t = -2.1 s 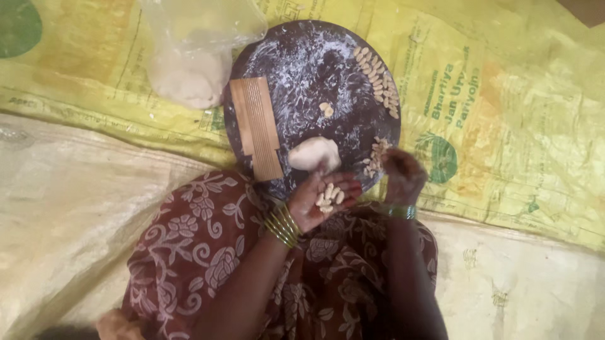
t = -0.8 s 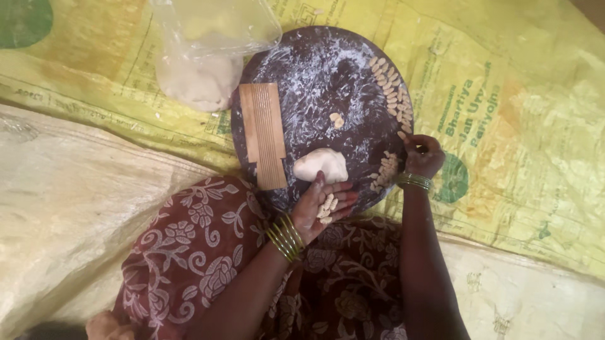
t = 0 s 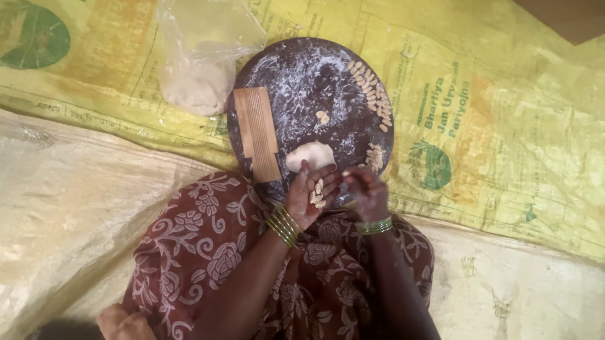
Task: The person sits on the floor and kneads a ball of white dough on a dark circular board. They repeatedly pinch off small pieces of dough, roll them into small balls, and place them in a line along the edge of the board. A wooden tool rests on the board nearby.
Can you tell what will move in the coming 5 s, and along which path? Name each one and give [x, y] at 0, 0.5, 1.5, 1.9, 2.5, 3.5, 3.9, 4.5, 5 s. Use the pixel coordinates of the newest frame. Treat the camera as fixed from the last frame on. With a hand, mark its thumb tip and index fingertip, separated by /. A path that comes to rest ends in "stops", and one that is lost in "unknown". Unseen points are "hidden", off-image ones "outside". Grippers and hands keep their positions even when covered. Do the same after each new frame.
left hand: [301, 162]/[333, 169] [310, 156]/[338, 165] [297, 154]/[343, 167] [318, 166]/[334, 164] [323, 162]/[338, 161] [304, 158]/[340, 166] [301, 151]/[338, 158] [288, 152]/[333, 152] [281, 154]/[327, 147]
right hand: [348, 175]/[346, 170] [390, 122]/[390, 116] [331, 182]/[332, 171] [401, 136]/[406, 133] [389, 132]/[393, 129] [408, 146]/[399, 139] [389, 134]/[394, 133] [366, 156]/[367, 152] [325, 194]/[322, 183]

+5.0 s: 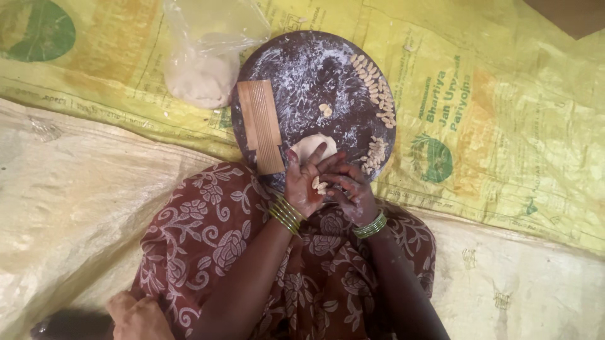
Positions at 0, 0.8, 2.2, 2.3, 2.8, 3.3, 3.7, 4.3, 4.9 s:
handful of small shaped dough pieces: [320, 185] [338, 172] [338, 165] [340, 166] hidden hidden hidden hidden [329, 178]
left hand: [284, 147]/[329, 141] [337, 175]/[338, 171] [337, 163]/[340, 159] [338, 165]/[339, 162] [342, 174]/[343, 173] [339, 164]/[342, 169] [340, 171]/[343, 170] [341, 165]/[343, 169] [320, 148]/[330, 150]
right hand: [328, 187]/[325, 175] [345, 175]/[343, 170] [362, 158]/[360, 154] [355, 167]/[350, 164] [347, 177]/[347, 169] [363, 154]/[363, 150] [383, 50]/[384, 48] [376, 42]/[373, 35] [351, 172]/[352, 168]

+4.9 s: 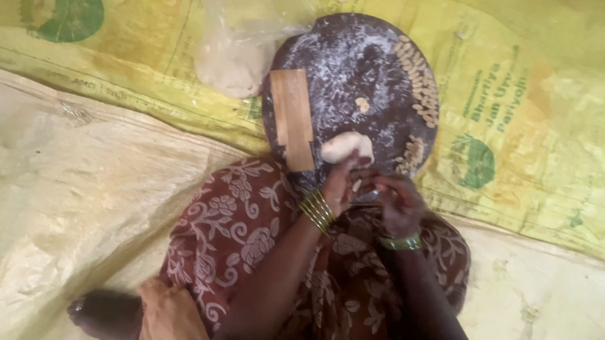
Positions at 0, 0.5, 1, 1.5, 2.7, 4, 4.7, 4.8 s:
handful of small shaped dough pieces: [356, 185] [360, 195] [433, 122] hidden hidden hidden hidden hidden
small lump of dough scraps: [362, 105] [362, 105] [362, 105] [362, 105] [362, 105] [367, 182] [368, 210] [365, 210]
left hand: [351, 153]/[360, 155] [340, 152]/[364, 161] [336, 151]/[359, 157] [330, 152]/[360, 159] [323, 153]/[357, 160] [369, 185]/[369, 181] [374, 211]/[371, 206] [371, 210]/[368, 206]
right hand: [381, 183]/[383, 179] [364, 193]/[362, 190] [436, 130]/[441, 128] [426, 55]/[426, 56] [389, 98]/[391, 95] [377, 196]/[380, 188] [406, 190]/[395, 194] [413, 190]/[402, 197]

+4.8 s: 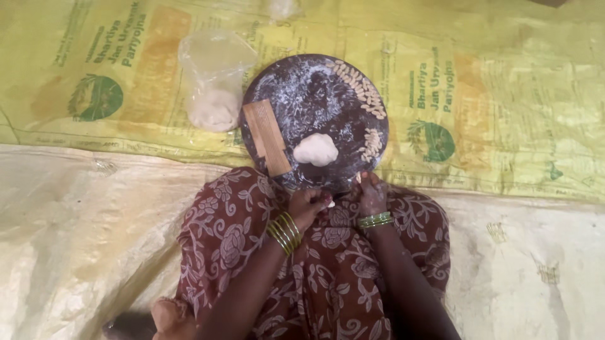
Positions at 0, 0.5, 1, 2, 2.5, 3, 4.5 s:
small lump of dough scraps: [331, 203] [334, 192] [325, 185] [325, 188] [327, 183] stops
left hand: [330, 197]/[330, 197] [329, 191]/[330, 186] [325, 186]/[321, 179] [324, 184]/[319, 185] [322, 183]/[320, 178] [324, 186]/[319, 182] [333, 190]/[331, 178]
right hand: [362, 172]/[357, 181] [333, 190]/[334, 186] [335, 186]/[331, 181] [326, 194]/[325, 186] [328, 188]/[327, 180] [331, 186]/[327, 180] [336, 177]/[335, 192]

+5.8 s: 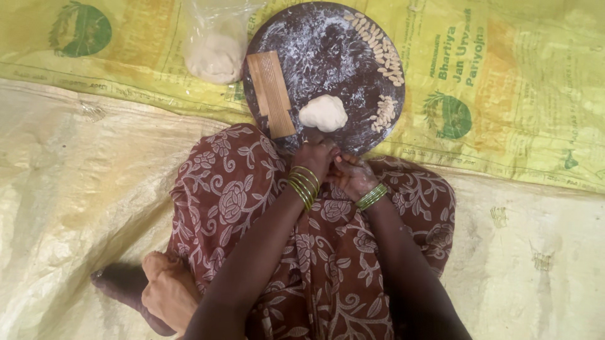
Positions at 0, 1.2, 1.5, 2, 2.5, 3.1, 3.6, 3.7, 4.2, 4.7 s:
left hand: [334, 152]/[332, 149] [335, 152]/[338, 143] [340, 153]/[329, 149] [333, 144]/[329, 143] [326, 152]/[322, 148] [335, 152]/[331, 155] [334, 144]/[332, 141] [339, 153]/[341, 143] [330, 141]/[328, 137] [316, 125]/[318, 133]
right hand: [336, 159]/[331, 155] [345, 146]/[342, 151] [347, 146]/[342, 147] [340, 147]/[337, 149] [338, 157]/[339, 147] [342, 155]/[338, 147] [346, 145]/[343, 154] [349, 145]/[341, 154] [354, 139]/[333, 150] [330, 158]/[327, 156]

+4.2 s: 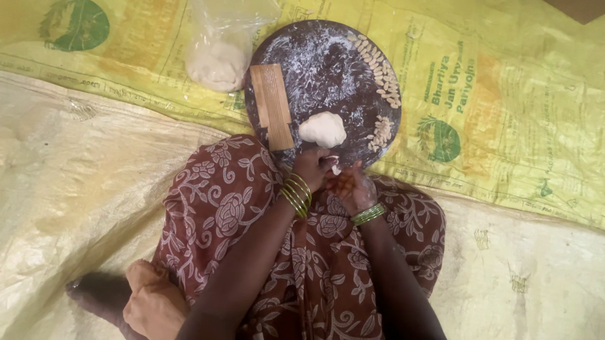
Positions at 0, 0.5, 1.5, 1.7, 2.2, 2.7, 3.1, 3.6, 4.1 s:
small lump of dough scraps: [336, 168] [334, 172] [349, 162] [344, 160] [340, 163] [339, 165] [343, 167] [334, 161] [345, 162]
left hand: [336, 160]/[333, 155] [322, 143]/[322, 150] [335, 160]/[338, 161] [337, 164]/[337, 156] [334, 165]/[332, 158] [343, 168]/[333, 155] [342, 174]/[341, 156] [326, 166]/[326, 151] [334, 166]/[344, 155]
right hand: [360, 160]/[337, 169] [334, 177]/[332, 174] [349, 163]/[347, 153] [346, 165]/[346, 160] [344, 164]/[342, 163] [343, 164]/[340, 161] [348, 160]/[343, 161] [333, 173]/[332, 158] [346, 162]/[350, 157]

